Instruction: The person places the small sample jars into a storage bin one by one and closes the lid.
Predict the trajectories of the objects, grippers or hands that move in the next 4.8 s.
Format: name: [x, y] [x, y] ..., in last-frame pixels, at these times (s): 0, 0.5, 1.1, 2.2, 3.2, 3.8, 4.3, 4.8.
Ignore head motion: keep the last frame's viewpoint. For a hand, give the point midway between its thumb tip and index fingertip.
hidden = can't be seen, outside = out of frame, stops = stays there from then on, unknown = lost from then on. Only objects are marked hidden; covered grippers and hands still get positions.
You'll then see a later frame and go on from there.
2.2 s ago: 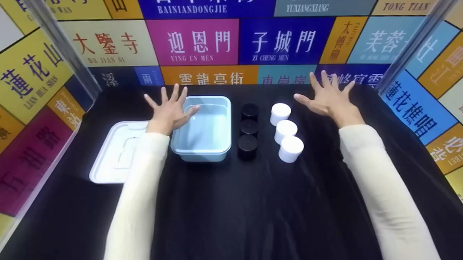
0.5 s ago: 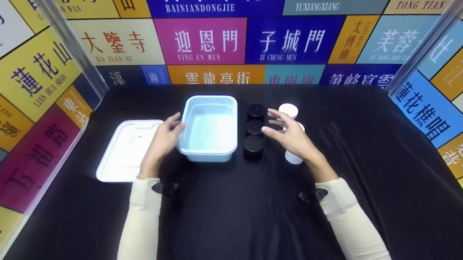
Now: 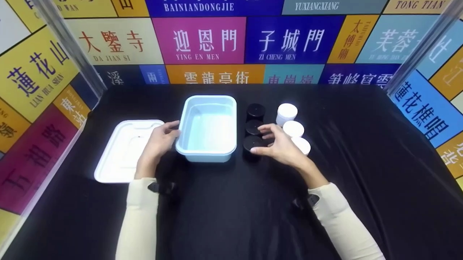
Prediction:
small black jar: [252, 146] [253, 147] [255, 137] [223, 110] [199, 108] [200, 112] [199, 117] [199, 118]
right hand: [260, 137] [258, 143] [258, 132] [226, 104] [205, 102] [207, 106] [206, 114] [207, 111]

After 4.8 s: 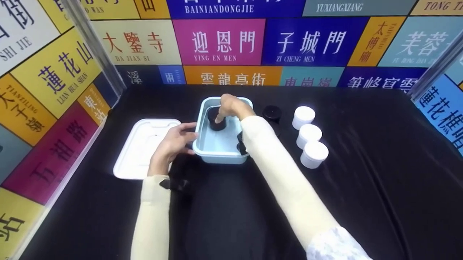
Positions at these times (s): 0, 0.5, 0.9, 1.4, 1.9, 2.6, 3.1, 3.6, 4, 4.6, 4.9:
small black jar: [270, 136] [270, 136] [270, 136] [270, 136] [270, 136] [270, 136] [272, 132] [274, 126] [274, 120] [255, 121] [246, 120]
right hand: [223, 112] [225, 104] [237, 104] [258, 109] [272, 114] [275, 125] [275, 127] [276, 121] [277, 115] [258, 115] [249, 115]

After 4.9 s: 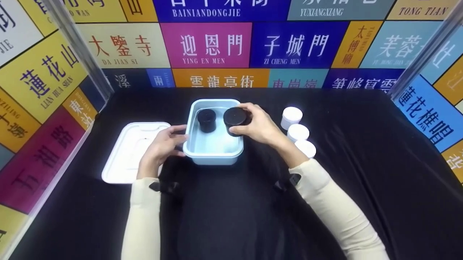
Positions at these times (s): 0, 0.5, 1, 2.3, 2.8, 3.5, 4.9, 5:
small black jar: [235, 121] [222, 120] [210, 126] [203, 134] stops
right hand: [238, 116] [226, 116] [216, 122] [210, 128] [210, 128] [234, 109] [267, 112] [267, 111]

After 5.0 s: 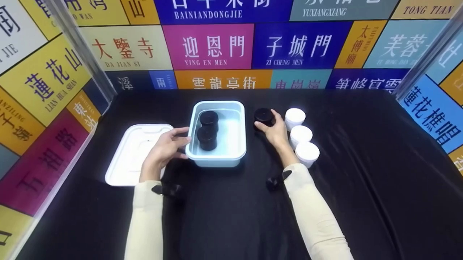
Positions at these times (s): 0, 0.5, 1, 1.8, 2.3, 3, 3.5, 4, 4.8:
small black jar: [263, 118] [263, 115] [263, 108] [236, 114] [219, 125] [210, 138] [209, 144] [205, 147] [204, 147]
right hand: [270, 113] [268, 110] [265, 103] [237, 110] [222, 122] [216, 135] [215, 141] [212, 144] [216, 138]

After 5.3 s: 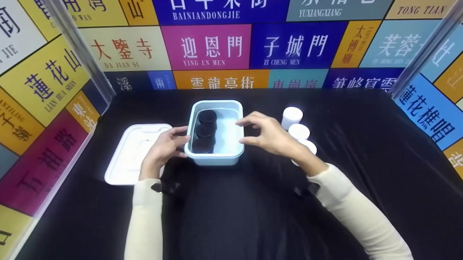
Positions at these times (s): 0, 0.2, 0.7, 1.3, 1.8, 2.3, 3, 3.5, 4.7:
small white jar: [307, 149] [307, 149] [307, 149] [307, 149] [304, 152] [305, 152] [297, 145] [285, 135] [239, 120]
right hand: [242, 129] [255, 129] [286, 129] [306, 137] [309, 145] [309, 148] [300, 139] [288, 130] [243, 114]

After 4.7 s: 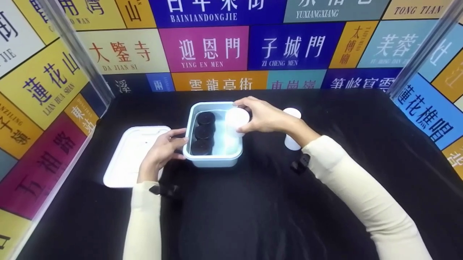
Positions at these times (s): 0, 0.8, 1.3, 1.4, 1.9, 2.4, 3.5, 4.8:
small white jar: [237, 121] [224, 135] [220, 144] [220, 144] stops
right hand: [241, 115] [228, 131] [226, 142] [227, 142] [228, 144] [225, 140] [282, 120] [303, 132]

